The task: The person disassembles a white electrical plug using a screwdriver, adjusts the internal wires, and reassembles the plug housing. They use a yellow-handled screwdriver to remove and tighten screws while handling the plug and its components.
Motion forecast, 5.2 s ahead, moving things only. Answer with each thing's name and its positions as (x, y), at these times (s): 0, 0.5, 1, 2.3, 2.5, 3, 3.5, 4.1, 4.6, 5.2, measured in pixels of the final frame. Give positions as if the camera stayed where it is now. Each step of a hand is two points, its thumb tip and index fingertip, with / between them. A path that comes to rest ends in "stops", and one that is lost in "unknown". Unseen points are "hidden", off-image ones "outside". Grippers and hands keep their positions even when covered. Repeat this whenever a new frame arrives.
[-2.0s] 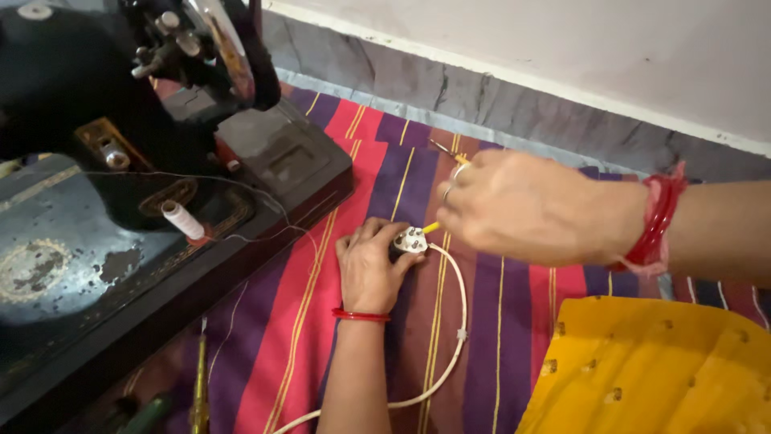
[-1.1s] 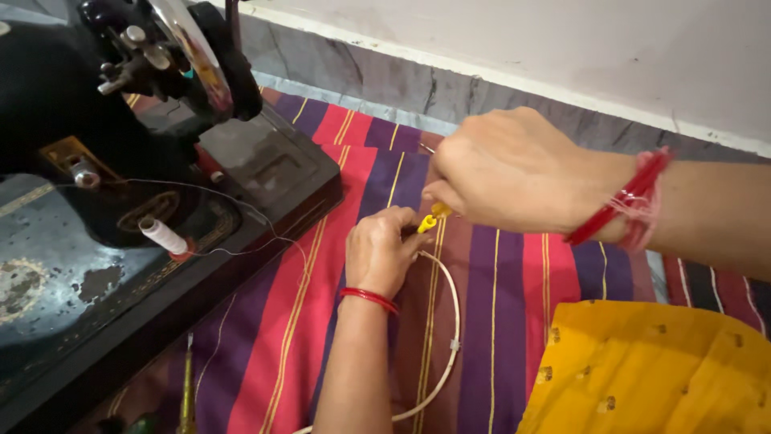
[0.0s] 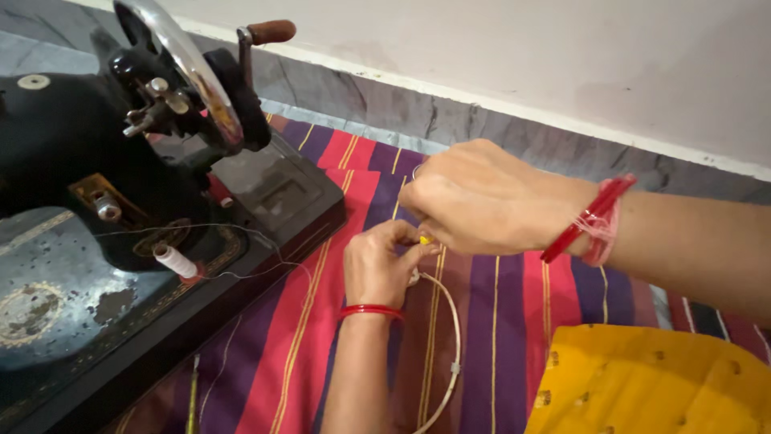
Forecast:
yellow-handled tester screwdriver: (425, 240) (431, 231) (421, 249) (431, 219) (427, 221) (442, 232) (472, 165) (448, 203) stops
white three-pin plug body with cord: (413, 277) (413, 277) (405, 270) (404, 266) (405, 267) (403, 268) (402, 264) (415, 268) (418, 266) (422, 265)
small metal screw: (471, 235) (471, 235) (471, 235) (471, 235) (471, 235) (471, 235) (471, 235) (471, 235) (469, 233) (425, 241)
left hand: (434, 252)/(420, 247) (422, 244)/(421, 228) (419, 285)/(405, 247) (414, 279)/(393, 236) (415, 279)/(394, 238) (412, 280)/(395, 240) (414, 284)/(393, 236) (415, 283)/(405, 239) (417, 286)/(406, 255) (421, 283)/(414, 257)
right hand: (432, 225)/(431, 212) (440, 218)/(434, 208) (433, 231)/(433, 222) (399, 200)/(447, 215) (415, 215)/(444, 199) (461, 228)/(438, 225) (495, 167)/(495, 165) (484, 218)/(485, 211) (482, 236)/(483, 231) (433, 240)/(426, 236)

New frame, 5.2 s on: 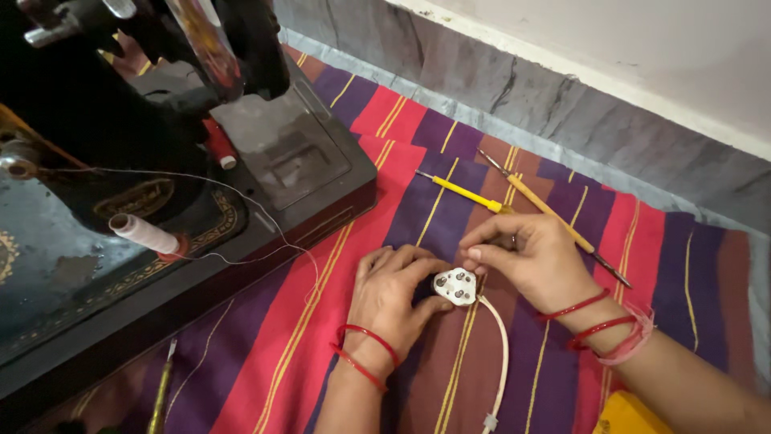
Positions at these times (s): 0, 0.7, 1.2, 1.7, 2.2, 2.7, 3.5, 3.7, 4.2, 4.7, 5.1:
yellow-handled tester screwdriver: (492, 205) (492, 205) (492, 205) (492, 205) (495, 212) (526, 187) (711, 191) (680, 205) (626, 207) (598, 212) (640, 161)
white three-pin plug body with cord: (455, 286) (457, 289) (458, 289) (459, 286) (460, 288) (466, 292) (462, 286) (475, 291) (484, 286) stops
left hand: (449, 306)/(447, 272) (452, 305)/(443, 274) (452, 305)/(443, 274) (452, 303)/(444, 271) (452, 308)/(444, 271) (480, 329)/(447, 258) (477, 300)/(440, 268) (481, 309)/(448, 255) (490, 304)/(440, 242) (495, 307)/(444, 242) (494, 309)/(445, 246)
right hand: (474, 254)/(465, 247) (461, 272)/(463, 271) (456, 270)/(462, 272) (462, 261)/(467, 266) (561, 231)/(565, 226) (587, 206)/(596, 186) outside (770, 168)/outside (685, 174)/(723, 106) (640, 177)/(660, 116) (714, 134)/(770, 89)

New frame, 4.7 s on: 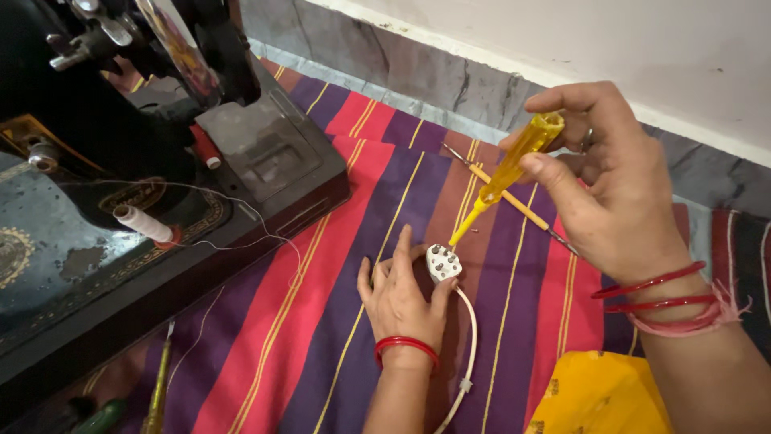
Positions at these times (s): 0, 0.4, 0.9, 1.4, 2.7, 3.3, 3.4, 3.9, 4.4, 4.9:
yellow-handled tester screwdriver: (499, 183) (542, 141) (441, 205) (441, 205) (441, 205) (441, 205) (441, 205) (441, 205) hidden hidden
wooden-handled double-ended screwdriver: (516, 203) (516, 203) (488, 186) (499, 189) (527, 150) (511, 165) (511, 164) (510, 165) (496, 159) (510, 164)
white three-pin plug body with cord: (443, 263) (444, 263) (447, 272) (445, 273) (440, 263) (438, 265) (437, 265) (439, 265) (462, 284) (462, 284)
left hand: (453, 280)/(403, 225) (452, 282)/(404, 228) (449, 291)/(406, 232) (450, 289)/(406, 234) (453, 281)/(412, 231) (450, 281)/(414, 233) (450, 281)/(413, 233) (450, 284)/(413, 235) (493, 182)/(500, 138) (542, 178)/(508, 154)
right hand: (529, 153)/(534, 103) (600, 116)/(634, 77) (493, 191)/(497, 186) (503, 196)/(502, 185) (496, 185)/(505, 161) (483, 195)/(492, 170) (484, 196)/(491, 170) (482, 205)/(486, 173) (481, 220)/(472, 188) (484, 217)/(486, 191)

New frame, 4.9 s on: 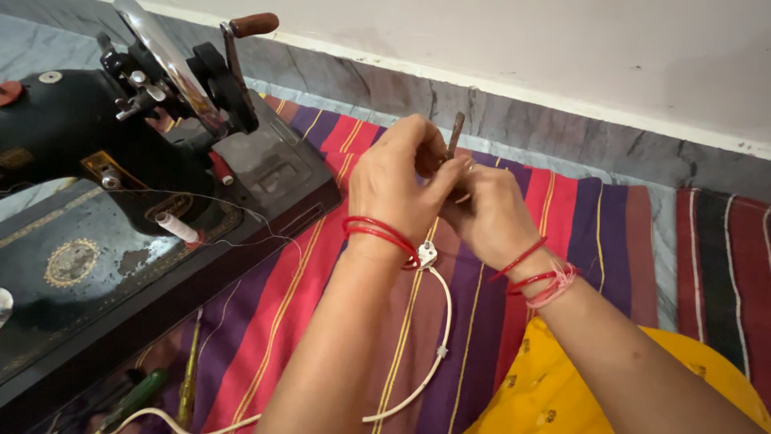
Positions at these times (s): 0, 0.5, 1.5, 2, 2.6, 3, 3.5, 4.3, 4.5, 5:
wooden-handled double-ended screwdriver: (449, 157) (446, 162) (434, 170) (446, 165) (445, 173) (445, 167) (454, 170) (468, 162) (449, 161) (450, 166)
left hand: (462, 161)/(436, 147) (457, 170)/(430, 156) (452, 175)/(422, 160) (457, 182)/(436, 157) (455, 175)/(441, 155) (468, 172)/(440, 163) (463, 173)/(448, 154) (479, 172)/(461, 159) (476, 167)/(436, 157) (427, 277)/(392, 223)

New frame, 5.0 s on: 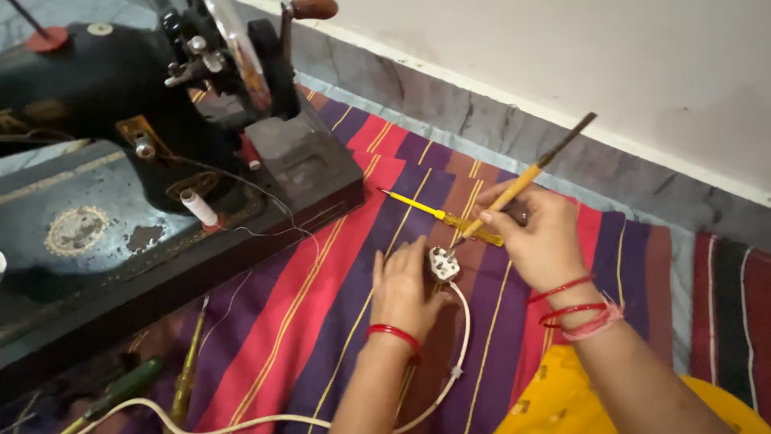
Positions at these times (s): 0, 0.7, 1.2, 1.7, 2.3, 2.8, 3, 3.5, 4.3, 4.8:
wooden-handled double-ended screwdriver: (514, 189) (525, 185) (542, 206) (480, 196) stops
white three-pin plug body with cord: (443, 264) (434, 256) (427, 259) (420, 265) (417, 258) (417, 275) (425, 256) (432, 226) (436, 222) (439, 217)
white plug cover with red strip: hidden (423, 260) (416, 263) (408, 270) (403, 261) (405, 284) (406, 273) (404, 252) (406, 250) (406, 245)
left hand: (448, 295)/(420, 235) (437, 271)/(413, 227) (431, 278)/(409, 234) (425, 286)/(400, 239) (418, 276)/(395, 227) (425, 302)/(402, 259) (418, 295)/(395, 255) (404, 272)/(391, 231) (407, 270)/(392, 228) (409, 266)/(394, 222)
right hand: (486, 217)/(485, 201) (513, 200)/(506, 192) (535, 217)/(535, 213) (452, 257)/(456, 236) (423, 277)/(421, 248) (430, 291)/(416, 264) (441, 271)/(421, 252) (455, 224)/(428, 220) (460, 221)/(429, 214) (465, 217)/(431, 210)

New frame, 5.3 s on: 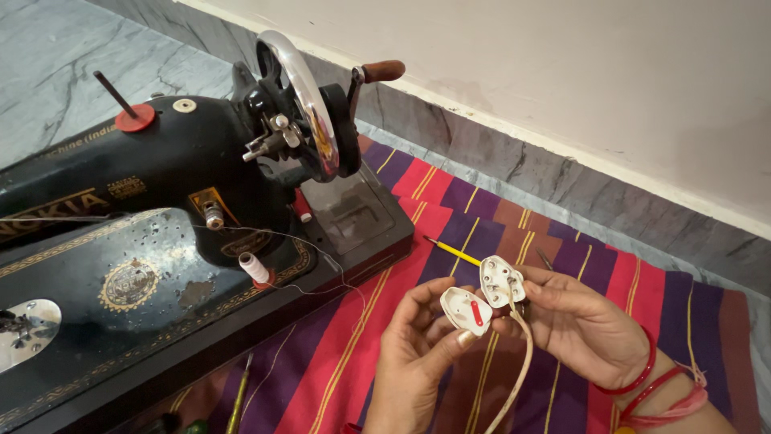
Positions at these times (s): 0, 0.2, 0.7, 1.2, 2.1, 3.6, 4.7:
white three-pin plug body with cord: (501, 282) (500, 281) (500, 282) (493, 290) (484, 290) (513, 272) (509, 274)
right hand: (530, 282)/(488, 269) (530, 282)/(491, 265) (529, 285)/(489, 267) (519, 297)/(487, 282) (504, 307)/(485, 283) (547, 278)/(500, 262) (541, 278)/(500, 263)

